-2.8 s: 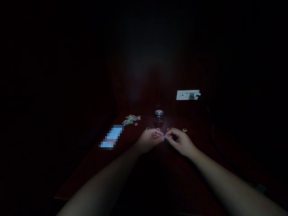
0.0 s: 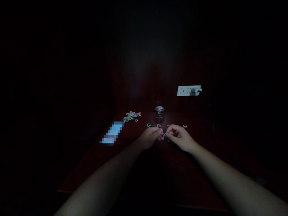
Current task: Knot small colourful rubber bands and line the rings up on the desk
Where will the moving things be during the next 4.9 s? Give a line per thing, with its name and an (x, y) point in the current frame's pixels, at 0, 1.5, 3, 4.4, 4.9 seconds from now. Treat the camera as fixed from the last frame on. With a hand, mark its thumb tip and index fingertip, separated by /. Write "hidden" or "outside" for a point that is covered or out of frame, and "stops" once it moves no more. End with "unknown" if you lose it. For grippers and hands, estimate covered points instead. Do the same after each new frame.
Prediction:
left hand: (163, 130)/(164, 137) (164, 136)/(163, 137) stops

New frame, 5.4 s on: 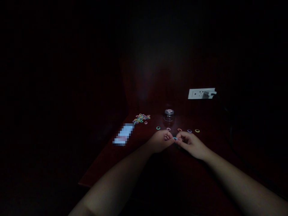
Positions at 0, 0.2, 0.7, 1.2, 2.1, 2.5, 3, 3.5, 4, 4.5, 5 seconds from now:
right hand: (175, 141)/(177, 143) (175, 141)/(177, 143) (176, 139)/(177, 142) (176, 139)/(177, 142) (179, 134)/(181, 138) (178, 135)/(179, 138) (177, 137)/(178, 139) (175, 139)/(177, 141) (174, 141)/(177, 143) (175, 140)/(177, 143) (177, 137)/(179, 141)

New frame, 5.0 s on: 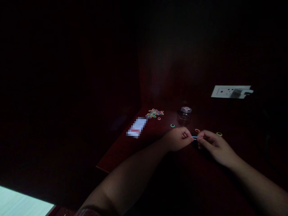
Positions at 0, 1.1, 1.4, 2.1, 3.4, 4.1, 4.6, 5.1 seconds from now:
right hand: (197, 138)/(198, 142) (199, 136)/(199, 139) (197, 137)/(198, 139) (199, 136)/(199, 140) (197, 137)/(198, 141) (198, 137)/(199, 142) (197, 139)/(196, 135) (197, 138)/(193, 135)

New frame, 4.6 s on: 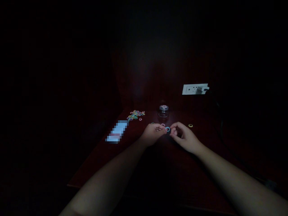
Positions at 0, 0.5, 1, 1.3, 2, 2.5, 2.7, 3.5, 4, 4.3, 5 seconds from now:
left hand: (168, 131)/(168, 131) (168, 131)/(168, 132) (168, 131)/(167, 130) (168, 132)/(167, 131) (168, 133)/(168, 130) (169, 132)/(169, 130) (170, 132)/(170, 131) (169, 134)/(169, 134) (170, 137)/(169, 135) (169, 136)/(168, 135) (167, 134)/(168, 135)

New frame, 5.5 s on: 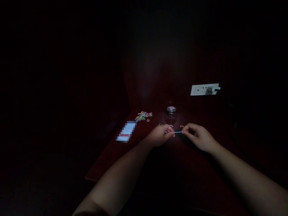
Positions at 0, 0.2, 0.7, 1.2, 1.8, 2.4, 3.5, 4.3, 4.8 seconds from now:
light blue rubber band: (178, 133) (178, 133) (177, 135) (177, 142) (178, 140) (177, 138) (178, 136) (178, 134) (178, 132)
left hand: (174, 134)/(175, 135) (175, 135)/(176, 135) (177, 136)/(176, 134) (177, 143)/(175, 142) (176, 142)/(176, 140) (177, 139)/(176, 139) (176, 137)/(175, 138) (177, 134)/(175, 136) (174, 132)/(173, 133)
right hand: (183, 132)/(183, 134) (181, 133)/(181, 135) (179, 136)/(180, 137) (178, 143)/(179, 143) (178, 143)/(181, 143) (178, 137)/(179, 139) (180, 139)/(183, 139) (179, 136)/(180, 137) (181, 134)/(183, 136)

